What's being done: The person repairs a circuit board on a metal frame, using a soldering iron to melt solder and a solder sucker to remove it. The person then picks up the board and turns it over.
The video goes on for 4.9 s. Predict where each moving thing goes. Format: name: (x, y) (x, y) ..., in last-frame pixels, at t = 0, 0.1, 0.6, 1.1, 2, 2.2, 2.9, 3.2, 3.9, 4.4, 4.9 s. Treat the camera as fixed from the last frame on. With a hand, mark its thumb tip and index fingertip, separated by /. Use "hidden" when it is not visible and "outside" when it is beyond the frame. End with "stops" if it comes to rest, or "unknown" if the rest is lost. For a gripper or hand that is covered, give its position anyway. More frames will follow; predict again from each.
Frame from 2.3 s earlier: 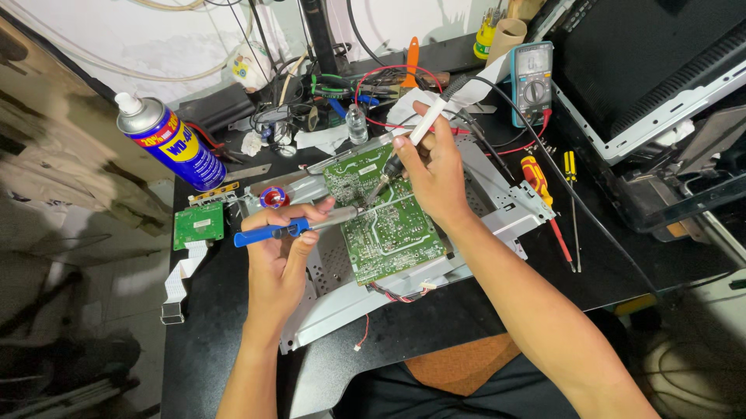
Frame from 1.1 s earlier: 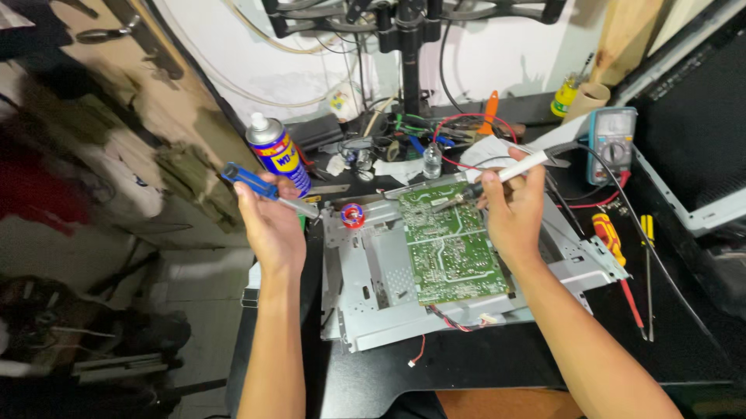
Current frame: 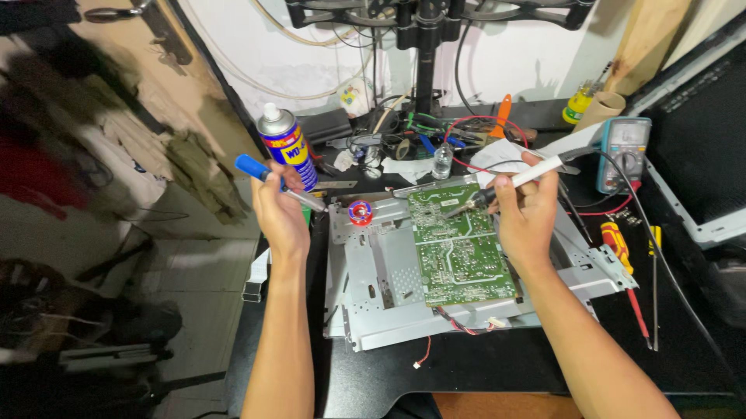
white-handled soldering iron: (513, 182) (508, 185) (503, 185) (500, 187) (504, 192) (505, 192) (505, 194) (505, 194) (512, 193) (519, 190) (518, 184)
blue and silver solder sucker: (282, 184) (278, 183) (345, 191) (380, 213) (382, 223) (382, 224) (388, 228) (388, 228) (371, 222) (263, 209) (252, 209)
left hand: (274, 175)/(276, 168) (279, 173)/(268, 163) (345, 190)/(327, 171) (383, 214)/(369, 201) (388, 218)/(372, 212) (389, 221)/(373, 213) (396, 228)/(376, 215) (398, 229)/(378, 217) (377, 223)/(357, 210) (242, 205)/(245, 185) (207, 207)/(255, 207)
right hand: (501, 179)/(524, 156) (499, 180)/(520, 157) (491, 181)/(511, 158) (486, 183)/(507, 158) (489, 190)/(510, 179) (489, 189)/(511, 180) (490, 190)/(511, 181) (490, 190)/(512, 181) (498, 186)/(520, 179) (505, 183)/(530, 179) (505, 176)/(531, 171)

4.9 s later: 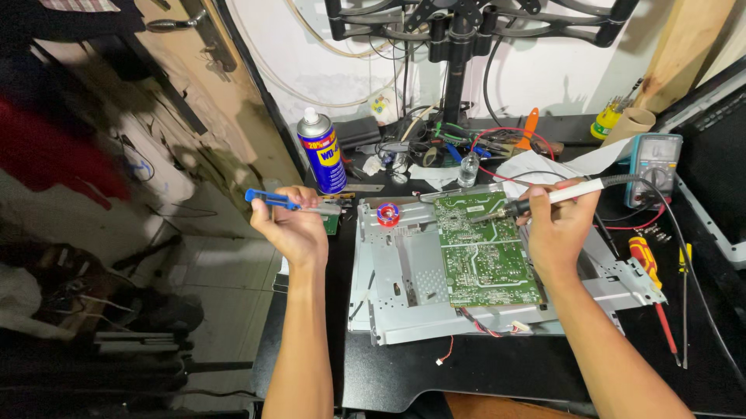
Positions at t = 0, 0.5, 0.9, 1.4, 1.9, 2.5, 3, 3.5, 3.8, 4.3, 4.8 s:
white-handled soldering iron: (548, 198) (550, 199) (547, 202) (539, 207) (536, 208) (536, 206) (536, 206) (536, 206) (536, 206) (536, 206) (542, 205)
blue and silver solder sucker: (290, 206) (304, 202) (308, 197) (365, 201) (398, 213) (413, 223) (413, 224) (420, 229) (421, 230) (424, 231) (398, 217)
left hand: (250, 202)/(293, 205) (289, 194)/(302, 198) (297, 193)/(304, 188) (363, 198)/(354, 183) (403, 213)/(390, 198) (421, 227)/(405, 211) (421, 229)/(405, 213) (430, 239)/(412, 218) (431, 240)/(413, 219) (434, 241)/(416, 221) (407, 223)/(387, 205)
right hand: (535, 189)/(562, 186) (538, 190)/(562, 187) (535, 193)/(559, 190) (526, 197)/(548, 194) (524, 199)/(545, 193) (524, 198)/(545, 194) (524, 199)/(545, 194) (524, 199)/(545, 196) (523, 199)/(545, 195) (523, 199)/(545, 195) (530, 195)/(554, 194)

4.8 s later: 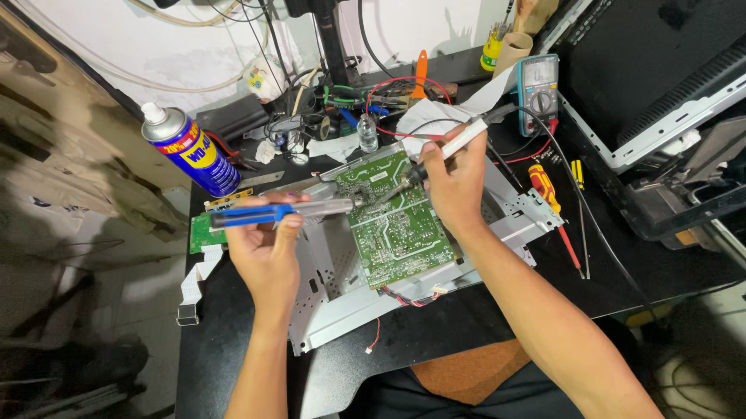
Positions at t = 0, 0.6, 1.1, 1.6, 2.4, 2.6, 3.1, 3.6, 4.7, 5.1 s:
white-handled soldering iron: (442, 154) (444, 148) (444, 147) (443, 149) (433, 160) (432, 162) (429, 175) stops
blue and silver solder sucker: (286, 211) (164, 235) (173, 239) (168, 237) (270, 209) (281, 207) (295, 206) stops
left hand: (298, 214)/(269, 200) (68, 259)/(158, 239) (95, 251)/(177, 245) (146, 236)/(173, 234) (274, 216)/(261, 187) (287, 216)/(274, 193) (302, 212)/(286, 192) (298, 208)/(281, 192) (303, 209)/(287, 195) (303, 210)/(288, 194)
right hand: (428, 146)/(450, 139) (431, 141)/(453, 134) (431, 142)/(454, 133) (429, 142)/(452, 133) (418, 155)/(440, 145) (417, 158)/(439, 147) (415, 168)/(436, 161) stops

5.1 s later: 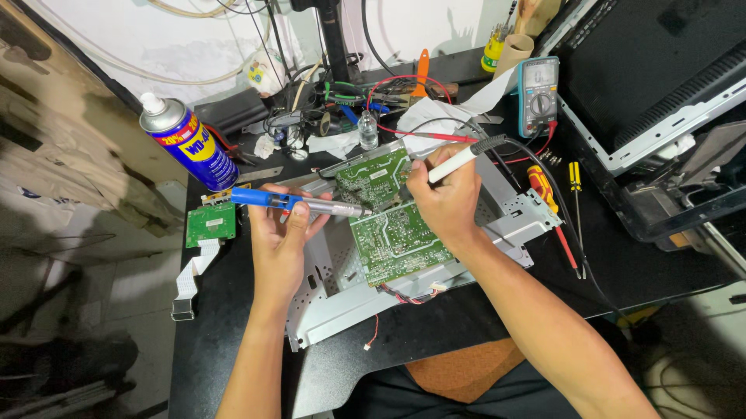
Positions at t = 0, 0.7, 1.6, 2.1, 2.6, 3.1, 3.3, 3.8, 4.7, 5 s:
white-handled soldering iron: (431, 176) (432, 175) (452, 167) (456, 163) (458, 163) (462, 160) (469, 158) (450, 165) (442, 177) (436, 179)
blue and silver solder sucker: (297, 204) (300, 203) (244, 198) (168, 228) (192, 218) (279, 207) (287, 211) (307, 226) (319, 220) (323, 219)
small red and blue solder wire spool: (284, 206) (284, 206) (284, 206) (284, 206) (284, 206) (284, 206) (291, 214) (328, 215) (343, 213) (345, 214)
left hand: (304, 206)/(288, 191) (306, 206)/(291, 191) (242, 198)/(224, 178) (74, 267)/(164, 231) (171, 203)/(197, 203) (297, 211)/(272, 190) (298, 215)/(286, 197) (323, 226)/(318, 205) (341, 225)/(328, 203) (343, 224)/(331, 204)
right hand: (417, 163)/(440, 163) (417, 162)/(441, 162) (435, 156)/(461, 154) (438, 151)/(465, 146) (440, 149)/(468, 143) (445, 143)/(469, 142) (452, 144)/(472, 139) (434, 152)/(454, 144) (423, 161)/(446, 155) (415, 165)/(438, 158)

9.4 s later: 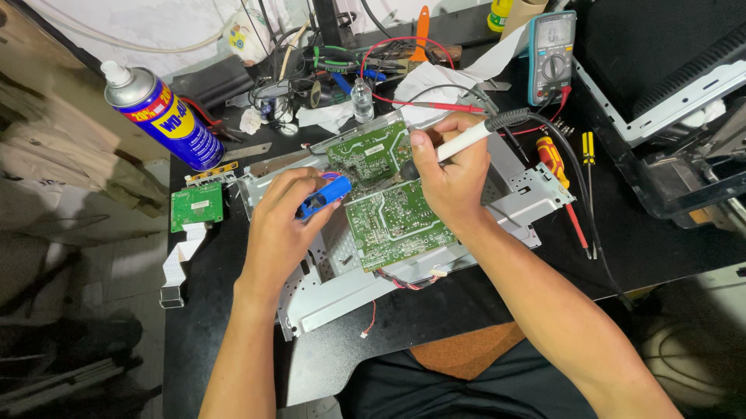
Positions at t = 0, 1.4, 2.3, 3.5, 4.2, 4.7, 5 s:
blue and silver solder sucker: (317, 201) (262, 196) (171, 185) (280, 176) stops
small red and blue solder wire spool: (333, 183) (279, 194) (271, 190) hidden hidden hidden hidden
left hand: (337, 207)/(320, 185) (281, 201)/(259, 194) (167, 195)/(153, 164) (284, 182)/(267, 157) (294, 182)/(280, 165) (293, 181)/(277, 164) (290, 181)/(274, 162)
right hand: (418, 137)/(442, 128) (423, 129)/(446, 121) (413, 140)/(442, 129) (400, 148)/(427, 139) stops

